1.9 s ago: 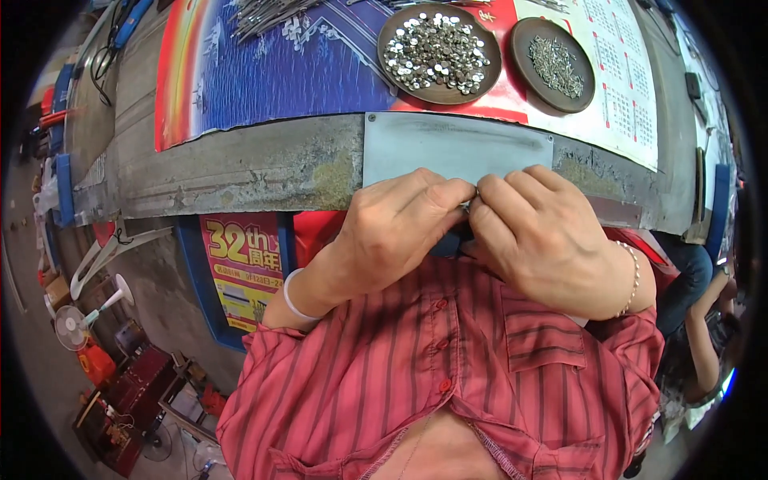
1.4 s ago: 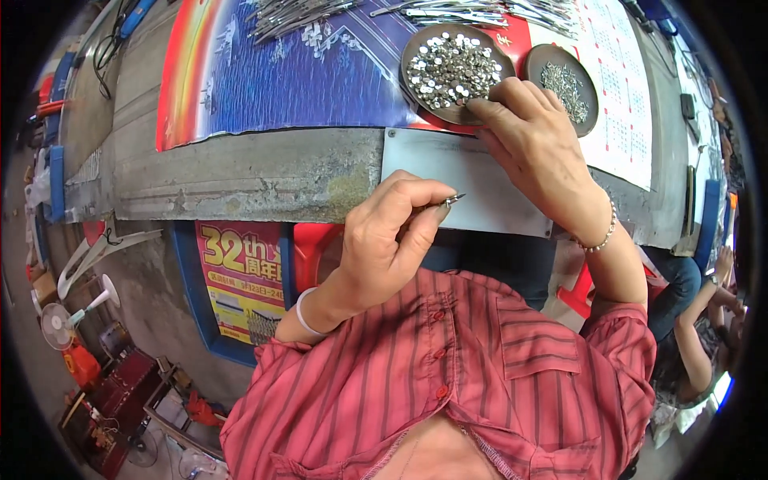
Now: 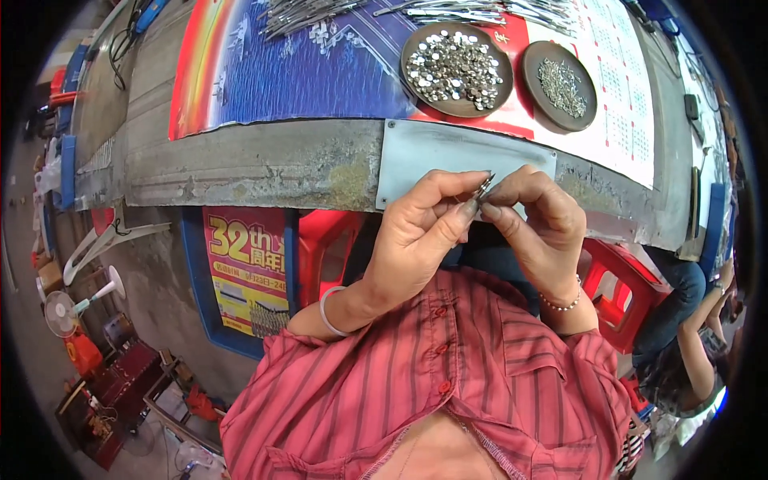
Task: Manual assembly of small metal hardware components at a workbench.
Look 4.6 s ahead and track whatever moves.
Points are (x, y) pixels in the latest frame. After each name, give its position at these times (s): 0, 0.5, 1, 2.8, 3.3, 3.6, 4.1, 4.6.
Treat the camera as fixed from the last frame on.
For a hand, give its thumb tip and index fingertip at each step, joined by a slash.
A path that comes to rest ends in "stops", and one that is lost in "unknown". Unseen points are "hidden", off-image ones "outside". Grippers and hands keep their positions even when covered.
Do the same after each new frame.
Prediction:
slim pointed metal strip: (479, 192) (501, 211) (495, 201) (524, 165) (437, 148) (528, 160) (501, 150) (512, 191)
small round silver cap: (480, 204) (505, 212) (497, 207) hidden hidden hidden hidden (516, 190)
left hand: (467, 211)/(483, 178) (485, 230)/(505, 202) (479, 229)/(491, 199) (503, 166)/(523, 158) (406, 158)/(441, 144) (495, 162)/(517, 155) (479, 162)/(499, 148) (496, 215)/(507, 183)
right hand: (489, 210)/(495, 194) (504, 218)/(517, 204) (490, 208)/(501, 204) (587, 207)/(588, 204) (584, 206)/(582, 204) (582, 202)/(581, 202) (536, 206)/(541, 203) (509, 191)/(522, 187)

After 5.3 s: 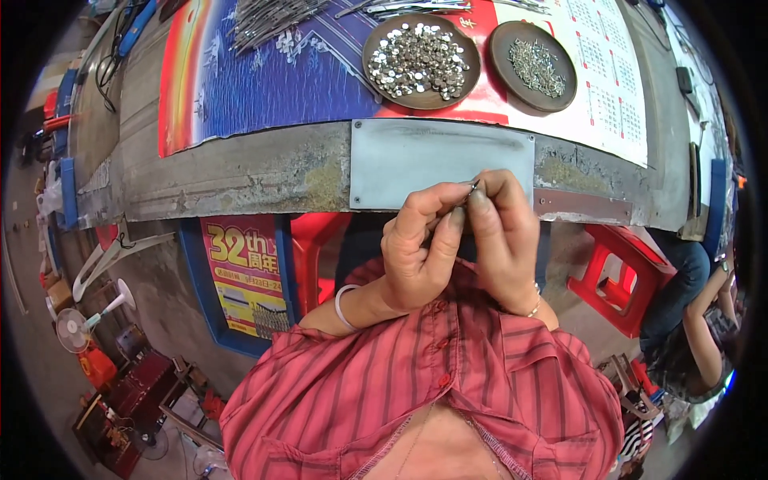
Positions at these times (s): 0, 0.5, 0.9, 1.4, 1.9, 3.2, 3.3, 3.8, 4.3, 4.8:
slim pointed metal strip: (470, 190) (479, 195) (462, 188) (456, 199) (427, 208) hidden hidden hidden hidden hidden
small round silver cap: (473, 188) (480, 197) (461, 202) (452, 210) hidden hidden hidden hidden hidden hidden
left hand: (459, 213)/(462, 184) (460, 216)/(465, 188) (448, 215)/(455, 178) (443, 225)/(451, 190) (410, 231)/(412, 189) (230, 290)/(228, 282) (225, 271)/(222, 260) (283, 21)/(275, 4) (296, 23)/(290, 15) (281, 39)/(273, 33)
right hand: (468, 198)/(477, 194) (469, 202)/(481, 198) (456, 208)/(465, 194) (471, 192)/(460, 198) (433, 204)/(441, 199) (362, 267)/(361, 249) (365, 269)/(363, 250) (442, 246)/(444, 233) (437, 243)/(438, 231) (435, 250)/(436, 238)

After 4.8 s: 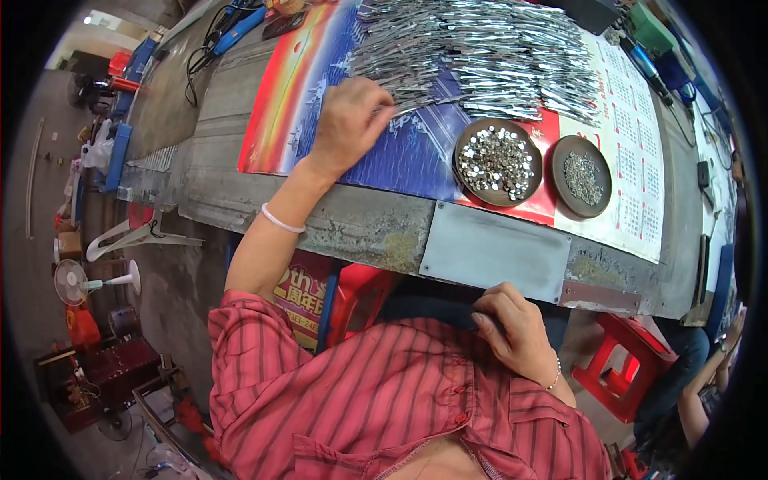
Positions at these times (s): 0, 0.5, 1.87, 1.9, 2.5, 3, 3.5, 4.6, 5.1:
slim pointed metal strip: (414, 108) (360, 109) (497, 245) (498, 247) (502, 268) (506, 276) (504, 287) (499, 295) (491, 285)
tiny metal pin: hidden hidden hidden hidden (601, 163) (600, 164) (531, 260) (501, 293) hidden
left hand: (387, 109)/(382, 101) (351, 116)/(346, 106) (480, 258)/(495, 235) (481, 260)/(497, 239) (493, 276)/(504, 263) (495, 283)/(502, 272) (494, 290)/(500, 280) (480, 299)/(488, 285) (477, 287)/(485, 276)

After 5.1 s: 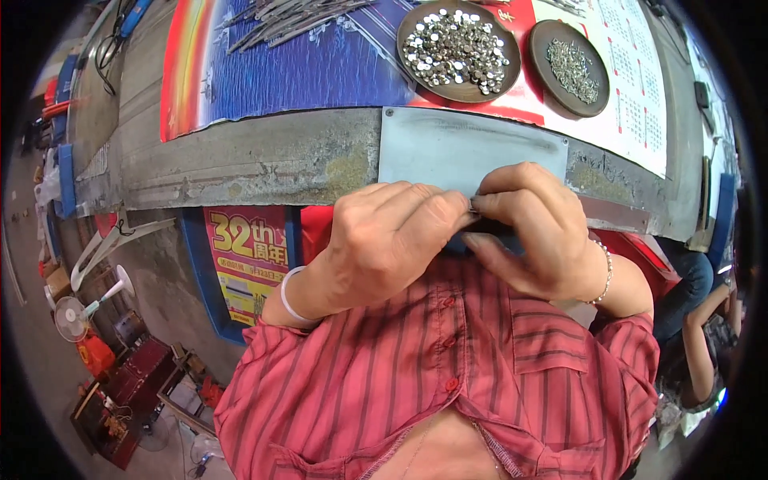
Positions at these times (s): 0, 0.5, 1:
slim pointed metal strip: (470, 210) (448, 190) (442, 188)
left hand: (453, 214)/(460, 200) (434, 196)/(444, 177) (433, 197)/(440, 179)
right hand: (478, 233)/(489, 209) (506, 125)/(498, 99) (499, 107)/(497, 96)

